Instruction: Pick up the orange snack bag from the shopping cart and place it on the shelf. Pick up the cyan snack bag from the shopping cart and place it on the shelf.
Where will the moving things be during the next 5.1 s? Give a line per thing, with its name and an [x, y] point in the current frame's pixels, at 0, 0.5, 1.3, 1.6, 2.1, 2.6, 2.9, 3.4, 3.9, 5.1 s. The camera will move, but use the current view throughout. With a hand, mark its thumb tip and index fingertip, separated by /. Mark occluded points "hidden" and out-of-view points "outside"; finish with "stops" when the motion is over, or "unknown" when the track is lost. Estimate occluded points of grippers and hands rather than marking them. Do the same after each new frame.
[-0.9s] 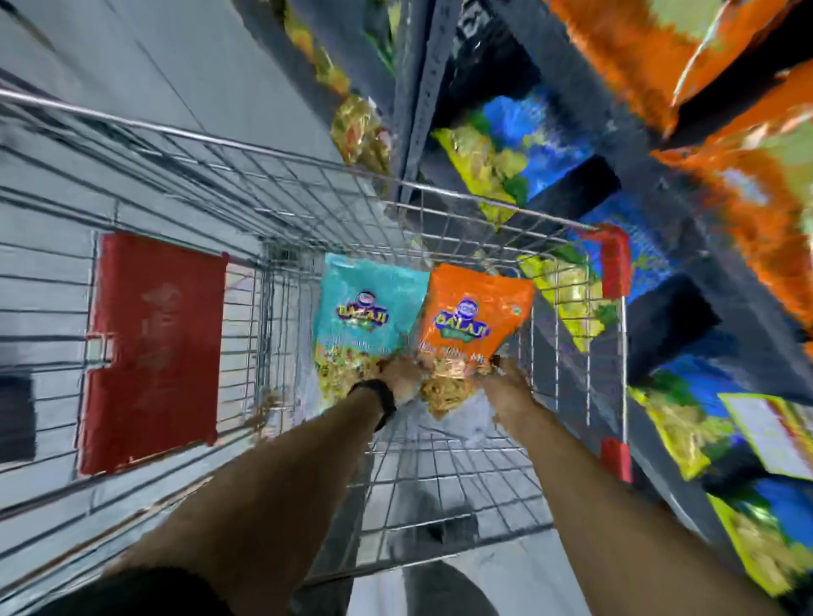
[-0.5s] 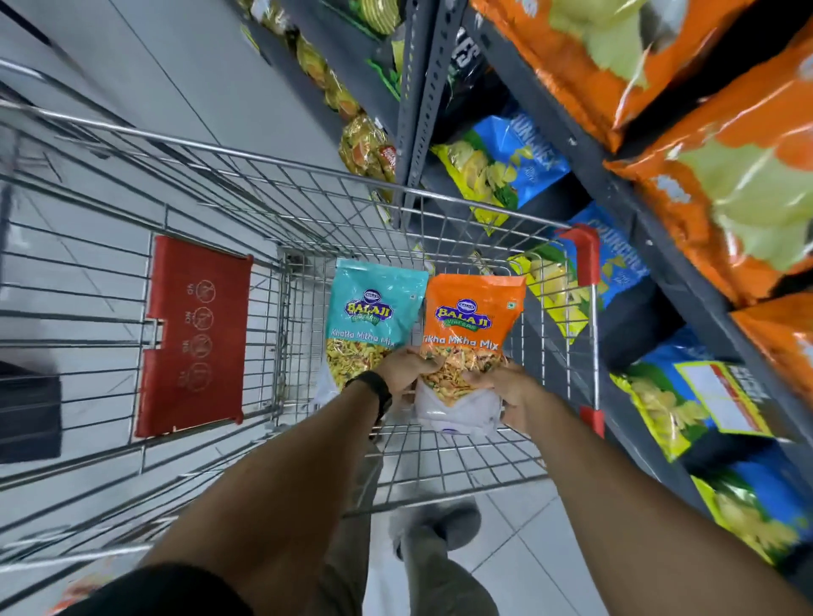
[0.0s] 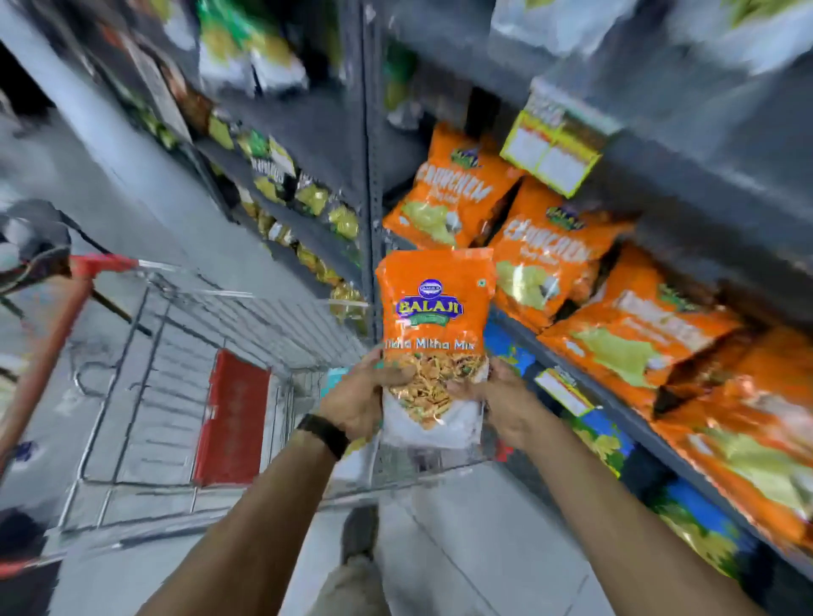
orange Balaji snack bag: [433, 345] outside outside outside outside stops
cyan Balaji snack bag: [338, 385] [338, 385] [338, 385] [338, 385] [338, 385] [338, 385] [348, 412] [343, 408] [357, 317] outside
left hand: [415, 384]/[415, 359] outside outside outside [745, 286]/[770, 251] [328, 399]/[332, 392] [313, 438]/[313, 429] [332, 443]/[325, 432] [338, 376]/[335, 342] outside
right hand: [445, 392]/[451, 359] outside outside outside outside [389, 418]/[393, 406] [365, 455]/[373, 448] [350, 439]/[366, 425] [365, 385]/[393, 350] [811, 76]/outside

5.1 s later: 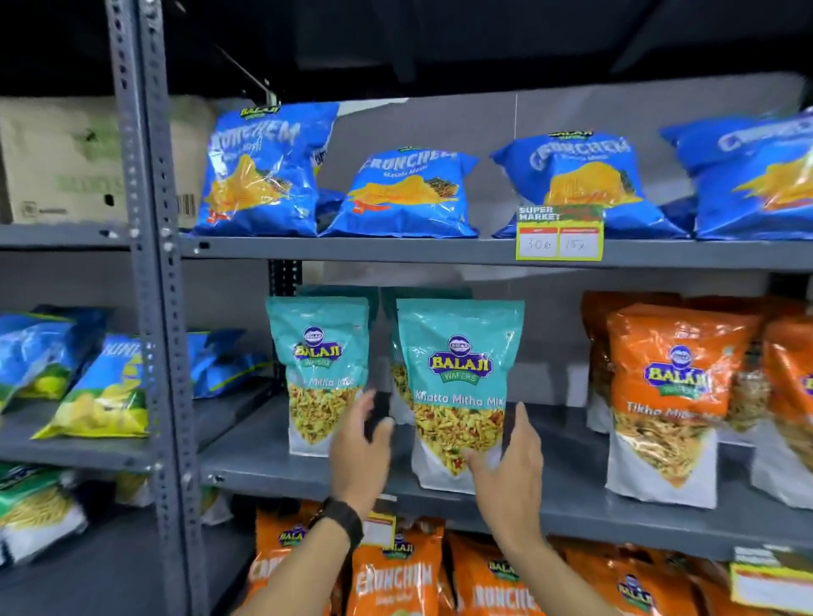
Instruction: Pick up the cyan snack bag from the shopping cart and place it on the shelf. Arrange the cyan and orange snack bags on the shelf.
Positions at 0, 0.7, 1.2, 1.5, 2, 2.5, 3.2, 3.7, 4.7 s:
cyan Balaji snack bag: [459, 391] [424, 378] [424, 382] [424, 401] [417, 379] stops
cyan Balaji snack bag: [320, 373] [330, 378] [324, 381] [322, 400] [321, 377] [309, 389] stops
orange Balaji snack bag: [789, 413] [789, 413] [789, 413] [789, 413] [789, 413] [789, 413] outside stops
left hand: [389, 421]/[375, 391] [360, 442]/[291, 381] [349, 435]/[289, 380] [347, 452]/[279, 398] [343, 429]/[284, 375] [459, 424]/[450, 385] [768, 474]/[673, 387] [723, 471]/[665, 422] [773, 493]/[672, 410]
right hand: [461, 452]/[520, 408] [391, 439]/[451, 383] [390, 449]/[436, 386] [384, 477]/[427, 410] [381, 447]/[411, 388] [520, 449]/[546, 388] outside [759, 322]/[741, 305] outside

